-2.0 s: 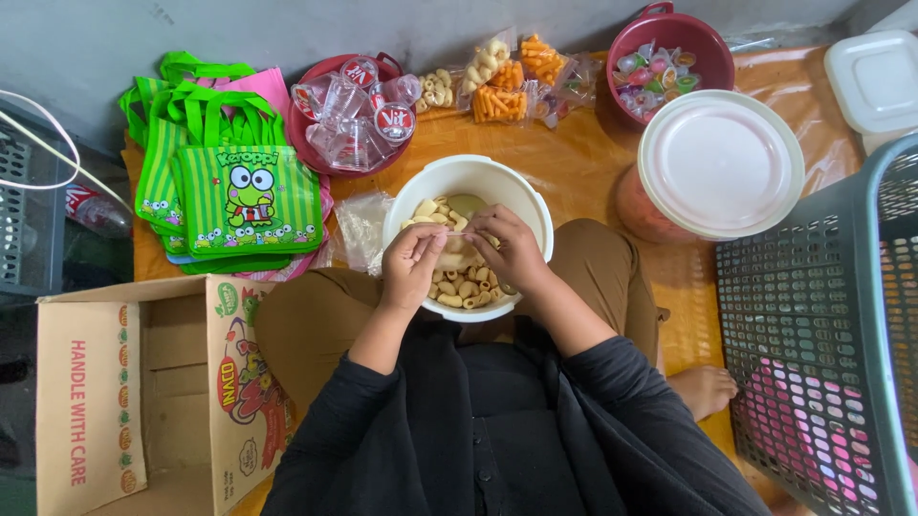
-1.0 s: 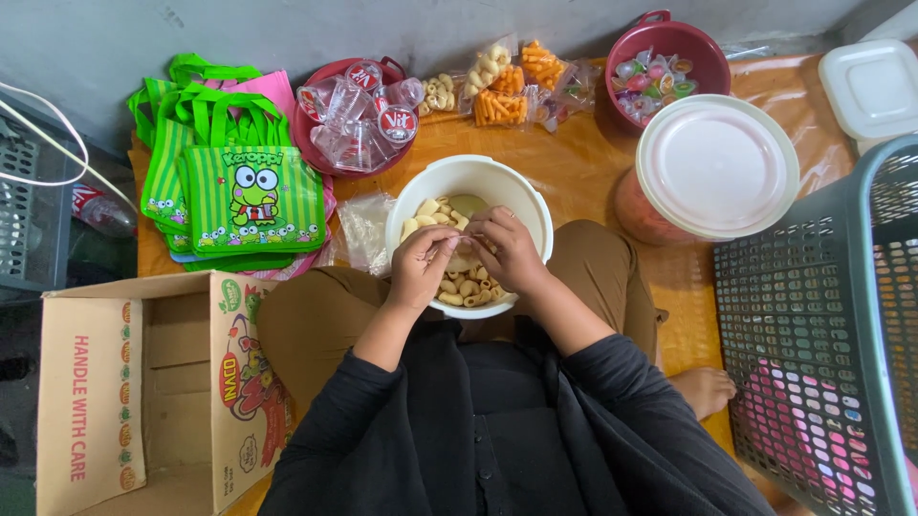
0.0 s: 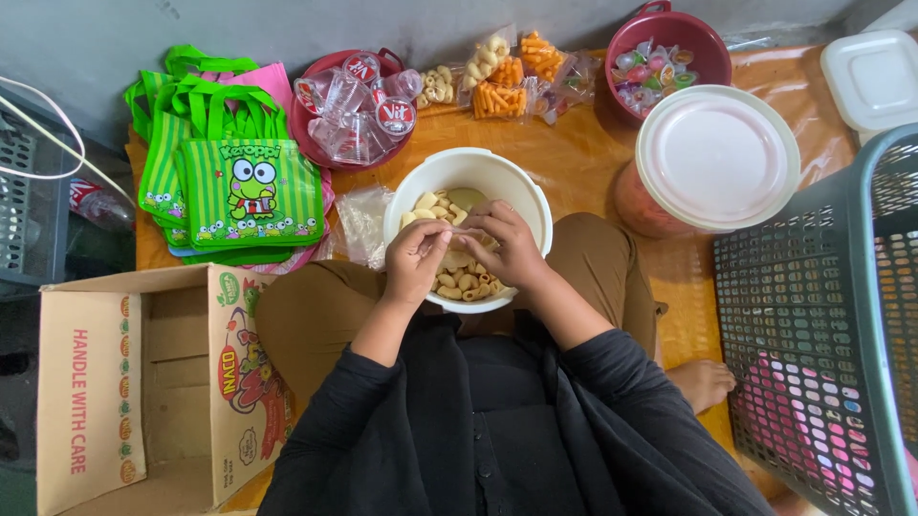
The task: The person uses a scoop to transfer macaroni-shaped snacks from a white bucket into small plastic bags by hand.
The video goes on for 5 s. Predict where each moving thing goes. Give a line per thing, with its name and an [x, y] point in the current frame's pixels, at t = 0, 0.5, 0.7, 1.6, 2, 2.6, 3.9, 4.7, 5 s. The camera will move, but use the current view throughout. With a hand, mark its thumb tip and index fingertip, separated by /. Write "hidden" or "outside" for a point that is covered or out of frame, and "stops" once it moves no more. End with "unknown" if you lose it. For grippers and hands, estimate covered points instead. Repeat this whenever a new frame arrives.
small clear plastic bag of macaroni snacks: [456, 252] [460, 255] [455, 255] [471, 126] [490, 66] stops
small clear plastic bag: hidden hidden hidden hidden hidden [374, 211] [420, 264] [433, 263] [442, 275]
left hand: [447, 231]/[449, 229] [449, 234]/[453, 234] [439, 234]/[445, 233] [322, 269]/[330, 260] [325, 222]/[315, 217] [381, 252]/[366, 221] [375, 262]/[394, 234] [398, 271]/[355, 243] [460, 337]/[417, 241]
right hand: [459, 234]/[462, 228] [463, 235]/[466, 233] [470, 229]/[476, 228] [558, 124]/[537, 109] [487, 247]/[486, 236] [488, 248]/[489, 247] [460, 248]/[460, 267] [479, 257]/[498, 229] [472, 275]/[489, 241]

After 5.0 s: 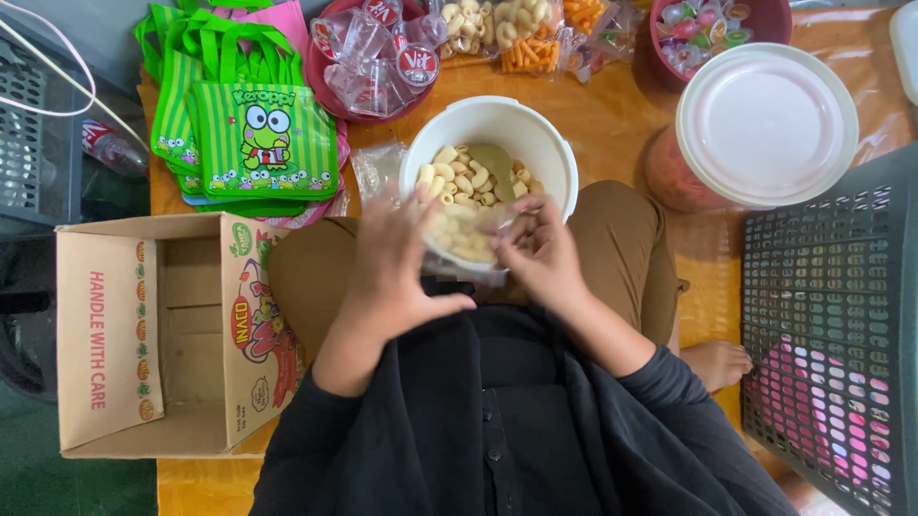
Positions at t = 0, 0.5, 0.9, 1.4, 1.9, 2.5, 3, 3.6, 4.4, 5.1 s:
small clear plastic bag: [462, 239] [385, 255] [376, 238] [462, 196] [449, 190] [446, 187] [443, 186] [448, 184] [439, 201] [448, 188]
olive green plastic scoop: [496, 168] [500, 171] [505, 159] [517, 158] [545, 210] [556, 153] [543, 208] [565, 180] [526, 229] [536, 164]
left hand: [478, 305]/[439, 201] [417, 263]/[361, 190] [395, 228]/[360, 184] [477, 198]/[456, 163] [478, 206]/[434, 152] [476, 203]/[433, 151] [463, 194]/[434, 153] [466, 198]/[437, 146] [427, 174]/[425, 150] [479, 209]/[436, 156]
right hand: [493, 241]/[513, 206] [511, 242]/[509, 219] [536, 206]/[514, 181] [537, 172]/[536, 150] [601, 180]/[593, 185] [601, 199]/[593, 186] [568, 193]/[563, 196] [637, 174]/[628, 176] [569, 206]/[558, 214] [595, 221]/[595, 207]

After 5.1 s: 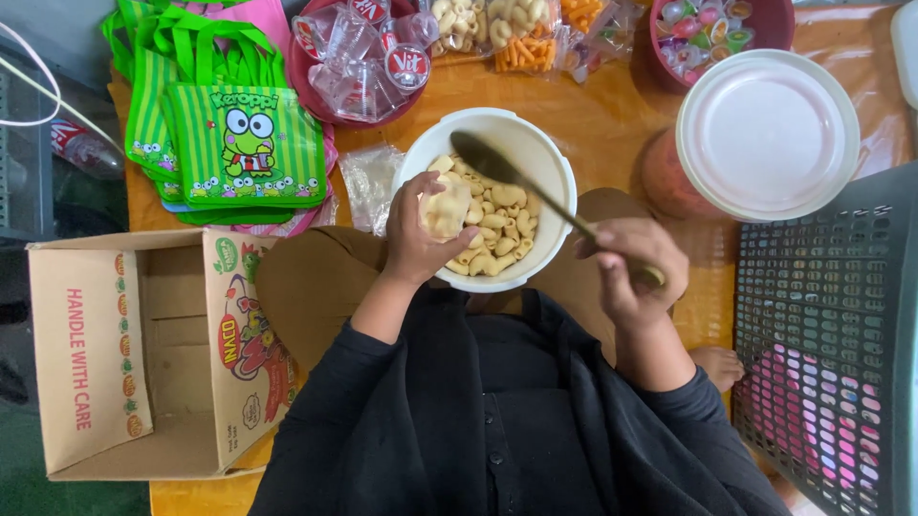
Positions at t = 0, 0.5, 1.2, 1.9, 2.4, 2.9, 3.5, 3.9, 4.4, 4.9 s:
olive green plastic scoop: [538, 192] [518, 228] [526, 201] [531, 233] [548, 188] [530, 227] [533, 238] [580, 194] [554, 203] [533, 229]
left hand: [476, 229]/[431, 175] [451, 206]/[426, 174] [460, 219]/[412, 174] [455, 209]/[419, 171] [471, 217]/[422, 171] [453, 206]/[448, 186] [470, 224]/[422, 181] [477, 229]/[418, 178] [455, 210]/[444, 195] [469, 230]/[425, 180]
right hand: [601, 258]/[600, 240] [556, 218]/[551, 221] [591, 248]/[592, 236] [575, 199]/[564, 215] [660, 228]/[623, 221] [546, 224]/[552, 219] [588, 203]/[576, 218] [692, 211]/[657, 216] [559, 215]/[570, 206] [567, 189]/[570, 206]

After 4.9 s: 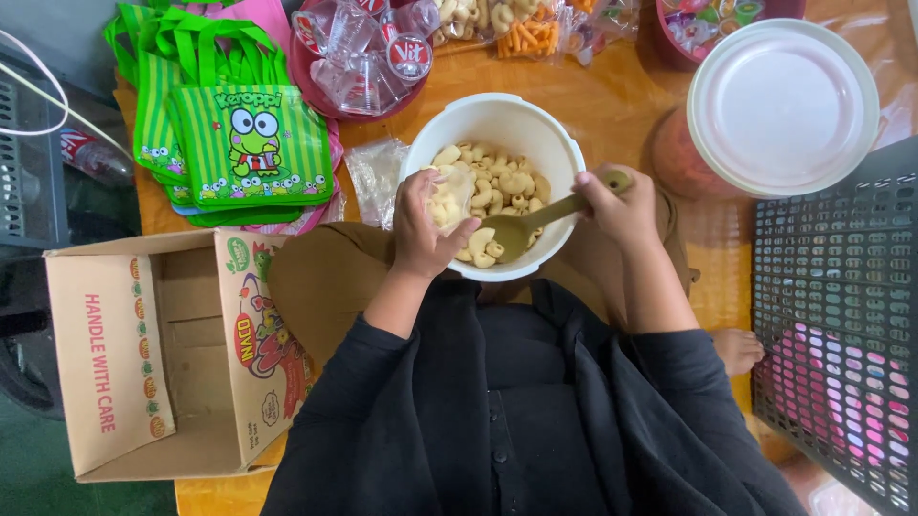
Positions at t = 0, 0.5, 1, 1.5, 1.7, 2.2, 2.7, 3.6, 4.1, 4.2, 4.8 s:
olive green plastic scoop: [544, 216] [596, 184] [556, 186] [524, 170] [505, 162] [578, 203] [583, 183] [546, 203] [556, 212] [552, 231] [565, 218]
left hand: [479, 220]/[433, 172] [489, 212]/[434, 170] [482, 213]/[432, 174] [458, 200]/[455, 188] [494, 224]/[433, 176] [455, 195]/[414, 151] [473, 202]/[437, 161] [488, 217]/[438, 172] [438, 194]/[448, 178] [431, 203]/[424, 183] [468, 209]/[425, 152]
right hand: [576, 175]/[580, 192] [700, 170]/[690, 186] [619, 243]/[611, 223] [521, 181]/[523, 176] [493, 168]/[510, 182] [625, 165]/[602, 187] [669, 164]/[635, 178] [620, 228]/[579, 223] [574, 217]/[570, 216] [566, 221]/[565, 218] [636, 182]/[616, 198]

